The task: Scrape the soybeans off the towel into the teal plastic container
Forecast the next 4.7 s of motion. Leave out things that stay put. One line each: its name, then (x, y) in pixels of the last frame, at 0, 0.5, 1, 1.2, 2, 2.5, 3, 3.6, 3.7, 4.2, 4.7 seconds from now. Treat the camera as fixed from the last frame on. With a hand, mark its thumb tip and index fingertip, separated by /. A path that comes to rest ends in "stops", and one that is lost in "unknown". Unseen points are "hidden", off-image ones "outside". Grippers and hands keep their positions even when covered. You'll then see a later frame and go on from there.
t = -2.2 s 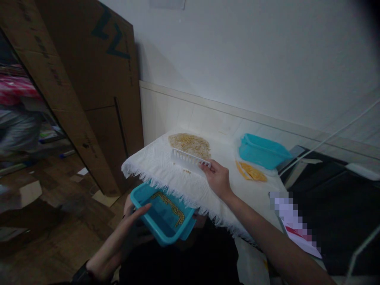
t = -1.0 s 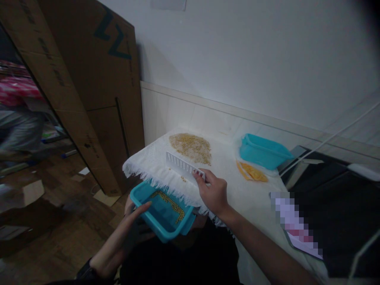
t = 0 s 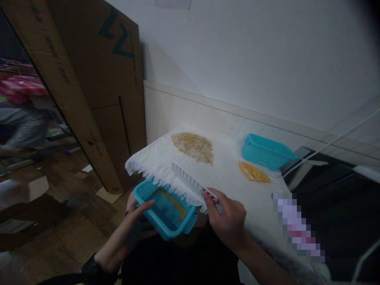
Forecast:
white slotted plastic scraper: (191, 183) (184, 184) (201, 164) (200, 155) (204, 137) (221, 148) (210, 147) (218, 153) (216, 156) (202, 154) (196, 154)
left hand: (156, 197)/(148, 195) (152, 196)/(147, 193) (154, 200)/(150, 196) (155, 201)/(150, 198) (160, 200)/(152, 193) (163, 200)/(153, 192) (161, 199)/(151, 192) (159, 199)/(151, 195) stops
right hand: (206, 193)/(199, 192) (203, 186)/(199, 187) (210, 161)/(213, 162) (205, 152)/(211, 154) (212, 132)/(215, 135) (225, 153)/(224, 152) (212, 146)/(210, 146) (222, 152)/(220, 155) (221, 157)/(218, 158) (206, 163)/(203, 158) (206, 158)/(203, 156)

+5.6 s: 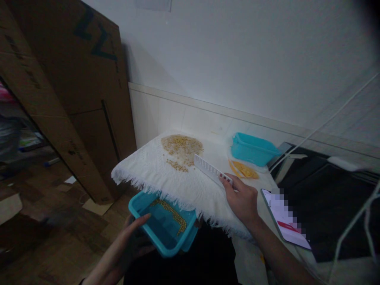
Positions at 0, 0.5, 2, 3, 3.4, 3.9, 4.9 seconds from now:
teal plastic container: (163, 222) (165, 222) (160, 217) stops
white slotted plastic scraper: (210, 172) (202, 178) (189, 191) (198, 175) (194, 174) (187, 184) (197, 170)
left hand: (151, 212)/(148, 208) (153, 212)/(151, 209) (150, 208)/(144, 204) stops
right hand: (223, 176)/(219, 175) (216, 185)/(209, 183) (209, 190)/(205, 191) (211, 179)/(209, 178) (208, 178)/(206, 177) (204, 187)/(199, 188) (209, 175)/(208, 175)

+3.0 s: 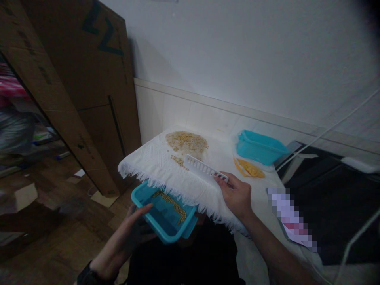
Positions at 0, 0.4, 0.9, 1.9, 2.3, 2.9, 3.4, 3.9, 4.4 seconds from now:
white slotted plastic scraper: (202, 172) (199, 170) (191, 180) (202, 166) (198, 169) (201, 172) (198, 175) (195, 176) (194, 173)
right hand: (216, 176)/(213, 175) (213, 175)/(210, 174) (208, 183)/(203, 184) (214, 172)/(212, 172) (212, 174)/(210, 174) (215, 179)/(213, 178) (213, 181)/(209, 181) (211, 181)/(206, 181) (209, 176)/(206, 177)

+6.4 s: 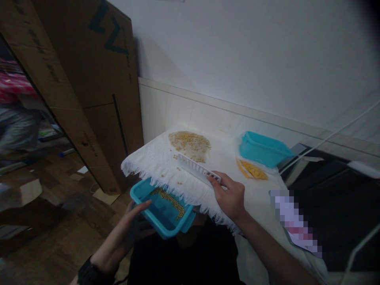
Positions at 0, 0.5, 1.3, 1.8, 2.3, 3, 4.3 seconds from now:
teal plastic container: (163, 207) (160, 206) (161, 207) (161, 207) (161, 207) (161, 207) (156, 202)
white slotted plastic scraper: (195, 169) (177, 185) (196, 164) (196, 165) (198, 165) (196, 168) (184, 170)
left hand: (153, 200)/(149, 196) (151, 199)/(146, 194) (152, 199)/(147, 194) (151, 199)/(146, 195) (151, 199)/(147, 195) (151, 200)/(146, 195) (146, 197)/(142, 193)
right hand: (210, 176)/(206, 175) (195, 190)/(189, 190) (208, 170)/(206, 169) (209, 173)/(205, 171) (210, 173)/(208, 171) (210, 175)/(206, 173) (196, 175)/(192, 174)

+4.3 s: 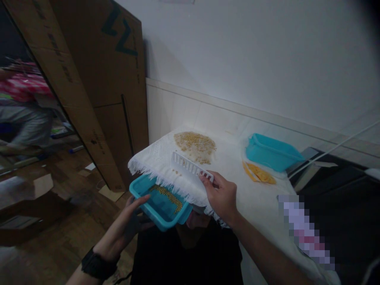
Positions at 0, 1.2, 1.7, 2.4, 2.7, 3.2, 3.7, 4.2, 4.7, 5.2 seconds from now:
teal plastic container: (161, 201) (163, 202) (163, 203) (162, 203) (163, 202) (160, 200) (154, 198) (156, 199) (155, 199) (152, 197)
white slotted plastic scraper: (190, 170) (197, 160) (198, 162) (196, 166) (197, 165) (188, 169) (173, 176) (193, 155) (191, 157) (185, 159)
left hand: (152, 196)/(148, 191) (153, 196)/(149, 194) (153, 197)/(149, 193) (153, 197)/(149, 193) (152, 197)/(149, 193) (150, 195)/(147, 191) (145, 193)/(142, 190) (147, 193)/(144, 190) (146, 193)/(143, 190) (142, 191)/(142, 189)
right hand: (202, 175)/(198, 175) (206, 166)/(204, 165) (207, 170)/(205, 169) (206, 174)/(204, 172) (208, 173)/(206, 171) (199, 175)/(195, 174) (188, 182)/(182, 181) (202, 159)/(200, 159) (199, 160)/(197, 160) (194, 164)/(191, 164)

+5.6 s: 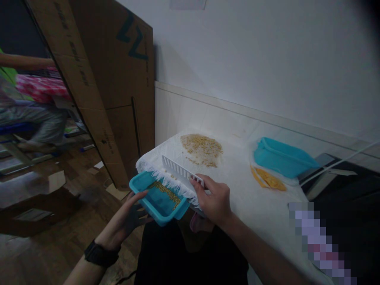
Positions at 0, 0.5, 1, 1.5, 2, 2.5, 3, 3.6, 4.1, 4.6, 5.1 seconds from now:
white slotted plastic scraper: (180, 174) (199, 149) (191, 147) (192, 149) (191, 150) (190, 153) (189, 155) (182, 156) (177, 160) (193, 168) (188, 174)
right hand: (193, 179)/(188, 180) (206, 150)/(206, 152) (197, 147)/(196, 149) (197, 149)/(196, 148) (196, 151)/(195, 154) (196, 153)/(196, 158) (195, 158)/(194, 161) (192, 160)/(189, 160) (190, 162)/(187, 162) (205, 174)/(201, 172) (203, 178)/(197, 178)

